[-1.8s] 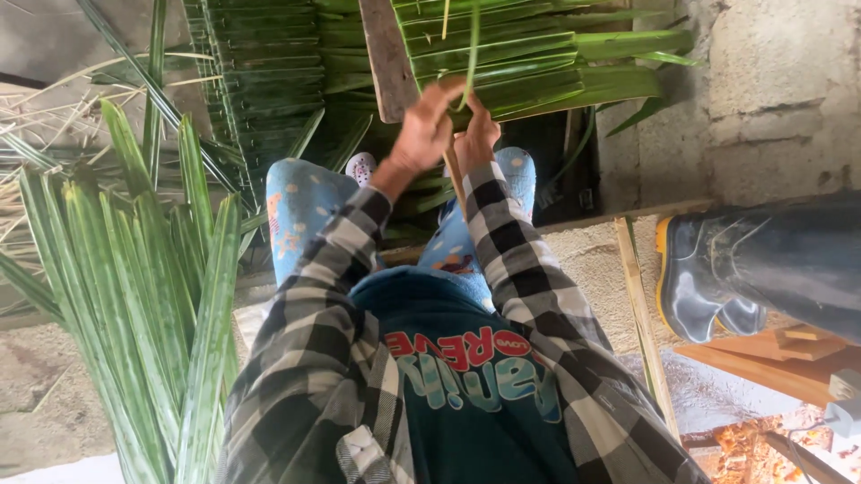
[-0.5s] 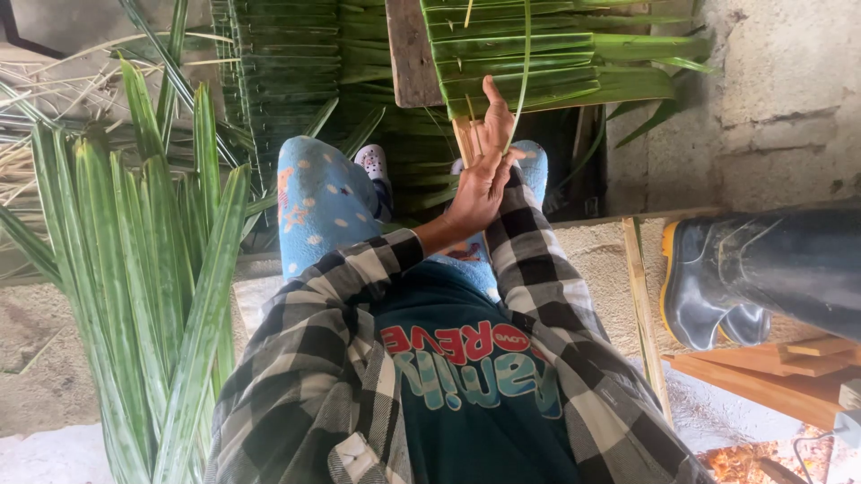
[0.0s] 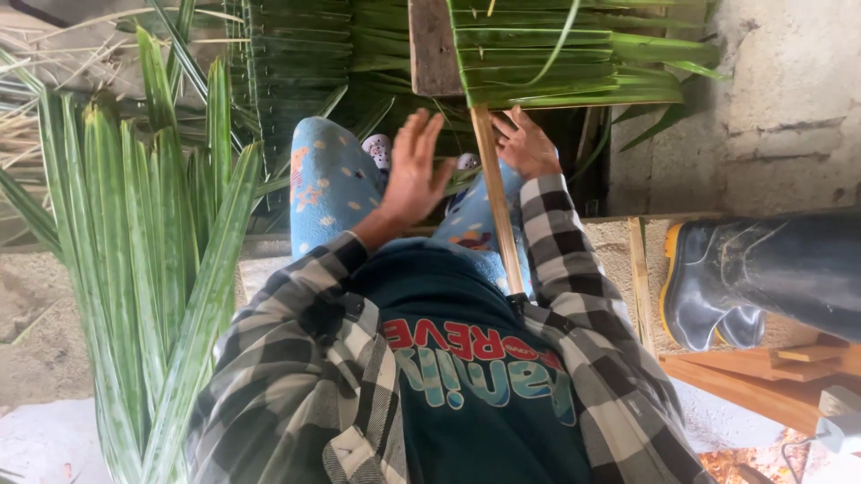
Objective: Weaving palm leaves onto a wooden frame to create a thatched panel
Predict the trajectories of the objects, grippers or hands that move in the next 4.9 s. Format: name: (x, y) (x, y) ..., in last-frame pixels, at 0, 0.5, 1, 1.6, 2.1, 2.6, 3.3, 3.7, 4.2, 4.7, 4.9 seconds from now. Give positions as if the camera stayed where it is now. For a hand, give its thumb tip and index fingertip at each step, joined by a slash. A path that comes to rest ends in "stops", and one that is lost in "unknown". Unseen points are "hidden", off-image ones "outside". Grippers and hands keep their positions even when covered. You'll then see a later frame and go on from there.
long green palm leaf: (207, 289) (207, 289) (186, 388) (191, 371) (217, 356) (238, 359) (239, 360) (240, 361) (225, 355) (249, 309) (251, 306)
long green palm leaf: hidden hidden hidden hidden hidden hidden hidden (185, 323) (164, 335) (217, 296) (214, 301)
left hand: (450, 161)/(436, 116) (237, 222)/(226, 209) (239, 261)/(216, 259) (227, 249)/(205, 246) (254, 218)/(249, 201) (214, 238)/(214, 232) (228, 239)/(206, 239) (202, 243)/(195, 242) (156, 196)/(172, 185) (286, 208)/(277, 199) (283, 214)/(270, 204)
right hand: (515, 106)/(499, 101) (533, 117)/(513, 108) (533, 117)/(521, 113) (563, 124)/(574, 109) (333, 194)/(326, 176) (320, 198)/(313, 190) (322, 201)/(314, 195) (327, 200)/(319, 196) (344, 187)/(328, 167) (376, 149)/(374, 133) (369, 153)/(368, 140)

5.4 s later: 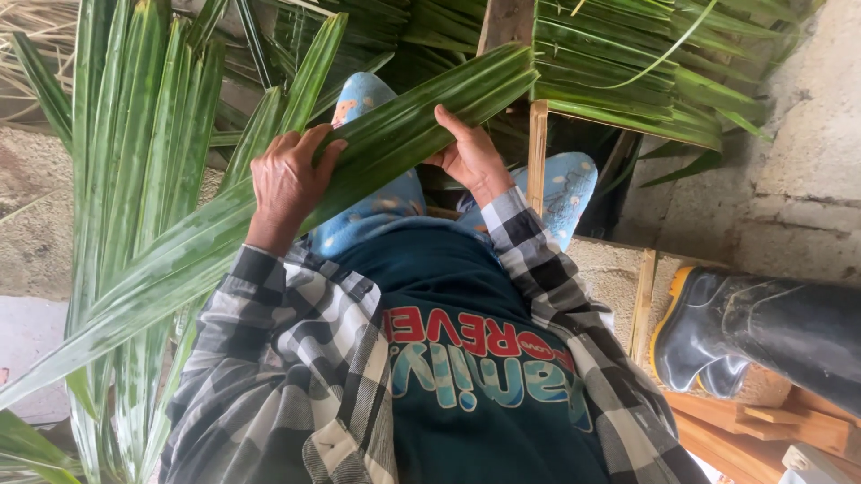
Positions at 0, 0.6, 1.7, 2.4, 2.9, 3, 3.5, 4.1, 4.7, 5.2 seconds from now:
thatched palm panel on a wooden stick: (608, 60) (608, 60) (608, 60) (608, 60) (608, 60) (608, 60) (634, 91) (607, 83) stops
long green palm leaf: (309, 212) (298, 98) (386, 133) (379, 138) (387, 127) (419, 113) (625, 159) (587, 151) (582, 143) (582, 134)
long green palm leaf: (245, 212) (305, 58) (393, 112) (387, 116) (393, 109) (427, 91) (627, 134) (590, 131) (584, 124) (584, 115)
left hand: (342, 146)/(328, 131) (489, 180)/(492, 97) (530, 166)/(551, 128) (521, 126)/(503, 132) (558, 125)/(533, 138) (555, 125)/(536, 136) (562, 121)/(561, 122) (546, 113)/(541, 114) (508, 125)/(540, 150) (514, 127)/(544, 149)
right hand: (436, 106)/(436, 110) (549, 135)/(543, 130) (605, 134)/(587, 130) (576, 124)/(560, 135) (565, 131)/(556, 141) (566, 130)/(553, 137) (598, 142)/(561, 160) (612, 123)/(604, 131) (608, 129)/(596, 141) (615, 109)/(605, 125)

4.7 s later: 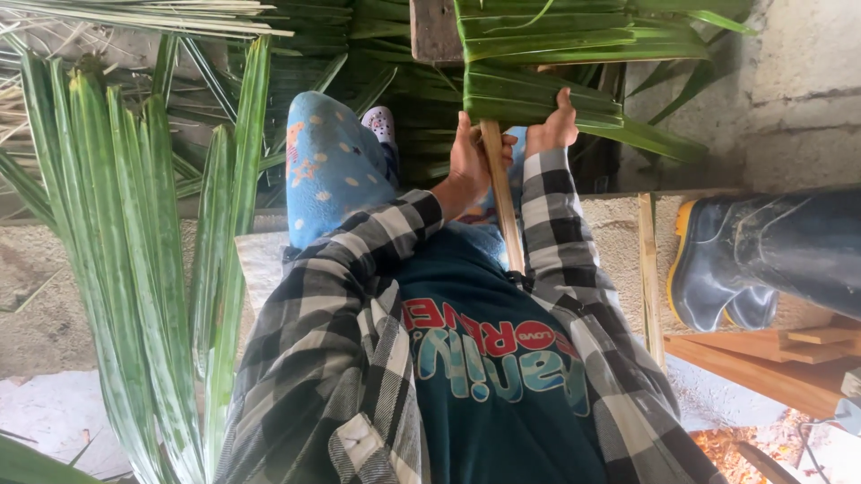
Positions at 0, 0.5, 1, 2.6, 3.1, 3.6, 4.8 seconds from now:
thatched palm panel on a wooden stick: (549, 40) (544, 45) (545, 45) (554, 35) (563, 42) (560, 59) (555, 50)
thin pale green stitching strip: (541, 13) (541, 13) (541, 13) (541, 13) (561, 24) (569, 28) (520, 15)
long green palm leaf: (545, 108) (544, 98) (544, 96) (562, 90) (567, 93) (565, 98) hidden
long green palm leaf: (542, 87) (540, 78) (541, 76) (560, 70) (566, 75) (564, 82) hidden
right hand: (567, 88)/(560, 101) (569, 64)/(565, 82) (569, 59)/(572, 83) (511, 63)/(502, 75) (513, 67)/(512, 82) (516, 71)/(506, 85) (513, 74)/(503, 81)

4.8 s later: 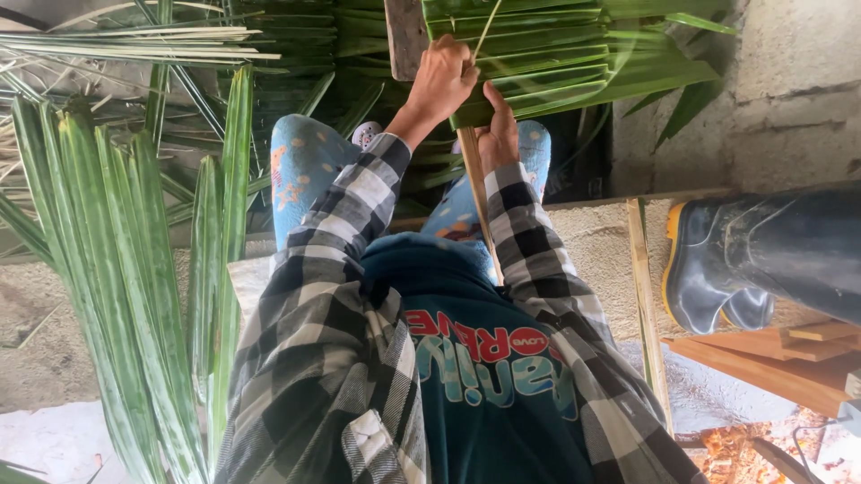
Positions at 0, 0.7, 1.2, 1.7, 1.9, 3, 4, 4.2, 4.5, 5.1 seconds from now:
thatched palm panel on a wooden stick: (525, 56) (526, 49) (527, 50) (525, 47) (526, 49) (529, 45) (559, 44) (525, 40) stops
thin pale green stitching strip: (488, 24) (632, 106) (568, 52) (590, 43) (588, 46) (608, 40) hidden hidden hidden (498, 17)
left hand: (470, 63)/(462, 72) (446, 89)/(445, 93) (400, 98)/(420, 85) (456, 101)/(456, 102) (455, 104)/(460, 96) (459, 93)/(456, 109) (531, 6)/outside unknown
right hand: (485, 82)/(476, 89) (494, 78)/(484, 89) (492, 81)/(494, 77) (494, 66)/(493, 70) (492, 67)/(491, 71) (495, 61)/(494, 69) (482, 106)/(482, 110) (475, 60)/(493, 83) (483, 70)/(493, 85) (482, 78)/(486, 81)

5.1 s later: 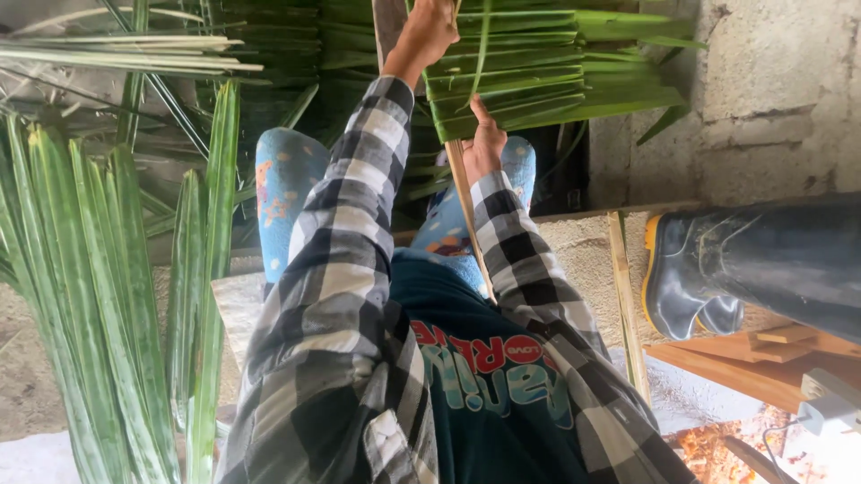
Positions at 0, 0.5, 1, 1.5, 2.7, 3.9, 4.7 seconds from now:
thatched palm panel on a wooden stick: (514, 67) (509, 65) (500, 63) (502, 59) (525, 48) (520, 38) (520, 38)
thin pale green stitching strip: (484, 38) (486, 42) (543, 58) (548, 68) (534, 5) stops
left hand: (461, 33)/(455, 17) (436, 75)/(457, 55) (496, 148)/(501, 140) (502, 171)/(503, 182) (480, 145)/(477, 156) (225, 218)/(220, 203) (226, 256)/(198, 250)
right hand: (472, 97)/(475, 100) (474, 91)/(470, 102) (470, 104)/(481, 96) (469, 79)/(471, 101) (531, 75)/(512, 83) (525, 103)/(516, 91) (523, 112)/(514, 102)

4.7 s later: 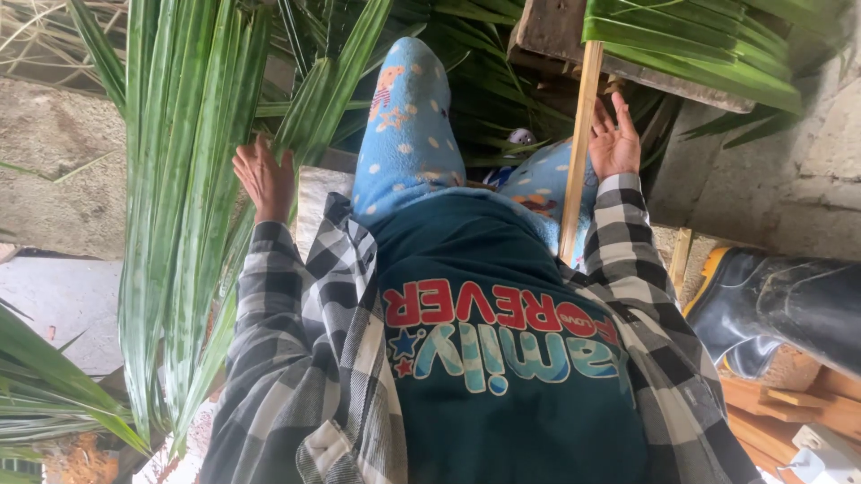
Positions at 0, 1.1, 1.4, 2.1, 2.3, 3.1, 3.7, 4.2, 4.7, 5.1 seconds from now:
pair of long green palm leaves: hidden (166, 212) (168, 207) (157, 208) (149, 209) (134, 179) (229, 150) (313, 164) (349, 160) (307, 149)
left hand: (288, 152)/(265, 137) (227, 119)/(192, 113) (216, 116)/(203, 123) (220, 120)/(201, 127) (213, 124)/(195, 125) (137, 70)/(139, 87) (345, 25)/(335, 19) (473, 104)/(474, 59) (398, 112)/(401, 114) (419, 89)/(422, 86)
right hand: (625, 102)/(616, 91) (624, 104)/(616, 91) (623, 104)/(615, 91) (624, 101)/(613, 88) (624, 102)/(614, 89) (625, 102)/(617, 88) (610, 68)/(596, 65) (507, 71)/(503, 72) (507, 104)/(508, 64) (505, 118)/(505, 99)

